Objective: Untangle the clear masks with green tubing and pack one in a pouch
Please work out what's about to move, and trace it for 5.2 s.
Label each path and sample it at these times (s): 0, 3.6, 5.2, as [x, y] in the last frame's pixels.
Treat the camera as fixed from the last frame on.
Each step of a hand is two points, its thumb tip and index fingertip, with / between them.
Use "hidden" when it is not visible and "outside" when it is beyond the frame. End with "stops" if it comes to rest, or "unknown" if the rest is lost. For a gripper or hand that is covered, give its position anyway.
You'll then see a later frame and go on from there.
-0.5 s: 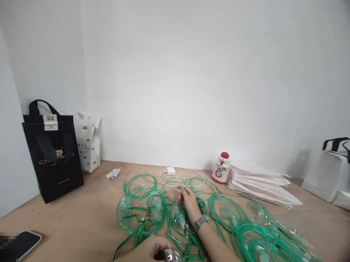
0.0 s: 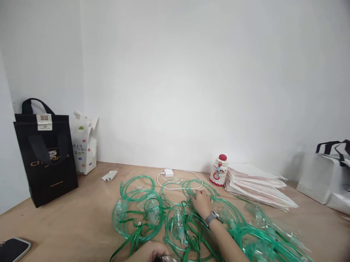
clear oxygen mask: [167, 259] [161, 240] [154, 244]
green tubing: [198, 192] [290, 195] [153, 179]
left hand: outside [165, 234]/[162, 242] [164, 156]/[173, 163]
right hand: [191, 194]/[193, 190] [295, 157]/[292, 168] [158, 181]/[152, 183]

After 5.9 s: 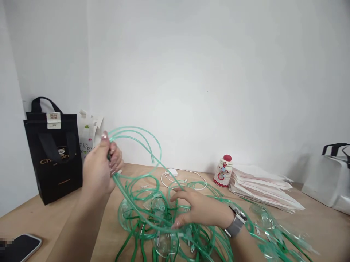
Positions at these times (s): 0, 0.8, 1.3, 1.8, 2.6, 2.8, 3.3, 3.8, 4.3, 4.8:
green tubing: [134, 171] [114, 160] [101, 156] [121, 155] [152, 175] [141, 179] [147, 174] [133, 163] [142, 164] [170, 139]
left hand: [107, 131]/[114, 152] [75, 140]/[92, 153] unknown
right hand: [174, 227]/[171, 204] [181, 223]/[173, 180] [208, 170]/[207, 172] [227, 163]/[226, 164] [172, 186]/[174, 180] [148, 237]/[151, 203] [208, 159]/[204, 172] [289, 164]/[273, 167] [204, 161]/[209, 148] [211, 140]/[213, 150]

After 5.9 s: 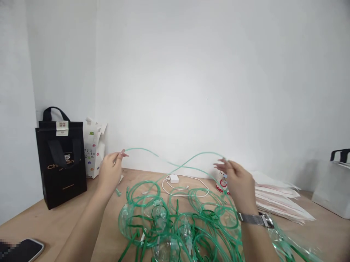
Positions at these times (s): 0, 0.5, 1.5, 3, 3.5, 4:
green tubing: [145, 152] [145, 162] [131, 153] [119, 153] [121, 154] [196, 167]
green tubing: [205, 156] [196, 160] [205, 203] [228, 193] [248, 191] [248, 191]
left hand: [124, 152]/[128, 156] [137, 158]/[138, 164] [116, 144]/[123, 143] [99, 143]/[107, 141] [101, 143]/[109, 141] unknown
right hand: [226, 160]/[221, 161] [221, 155]/[213, 154] [177, 193]/[183, 188] [247, 198]/[237, 189] unknown

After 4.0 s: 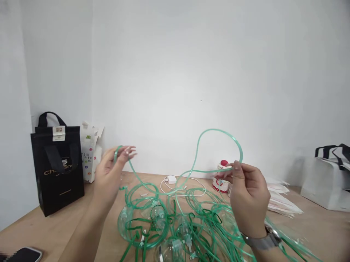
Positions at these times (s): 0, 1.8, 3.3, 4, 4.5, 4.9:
green tubing: [191, 167] [166, 199] hidden [93, 190] [89, 191] [127, 191]
right hand: [231, 165]/[228, 166] [196, 168]/[188, 160] unknown

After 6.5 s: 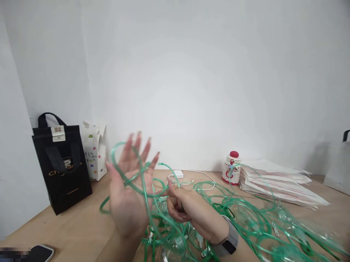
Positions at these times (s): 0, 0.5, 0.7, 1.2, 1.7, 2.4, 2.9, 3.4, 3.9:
green tubing: [139, 182] [185, 178] [182, 173] [163, 186] [163, 190] [222, 191] [228, 217] [218, 219] [182, 176]
left hand: [111, 158]/[136, 140] [162, 160]/[169, 167] [164, 162]/[172, 166] [177, 172]/[180, 174] [179, 172]/[176, 175] [157, 153]/[153, 141] [169, 164]/[163, 151] [205, 204]/[203, 183] [169, 158]/[168, 166]
right hand: [168, 175]/[167, 203] [213, 151]/[207, 156] [211, 153]/[207, 160] [174, 186]/[174, 164] [174, 178]/[171, 172] [208, 154]/[206, 159] [196, 164]/[197, 166] [191, 179]/[197, 172] [203, 155]/[187, 163]

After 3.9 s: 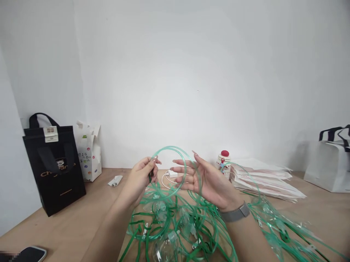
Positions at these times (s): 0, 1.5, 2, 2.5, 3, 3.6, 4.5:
green tubing: [172, 173] [172, 189] [165, 192] [151, 176] [159, 183] [166, 171] [157, 182]
left hand: [161, 158]/[160, 165] [176, 169]/[171, 165] [157, 156]/[157, 173] [141, 148]/[138, 164] [155, 154]/[150, 168] [144, 153]/[144, 163] [143, 150]/[146, 163]
right hand: [192, 154]/[177, 161] [185, 158]/[185, 169] [177, 161]/[176, 173] [192, 161]/[189, 172] [168, 176]/[167, 180] [201, 151]/[198, 157] [196, 158]/[183, 161]

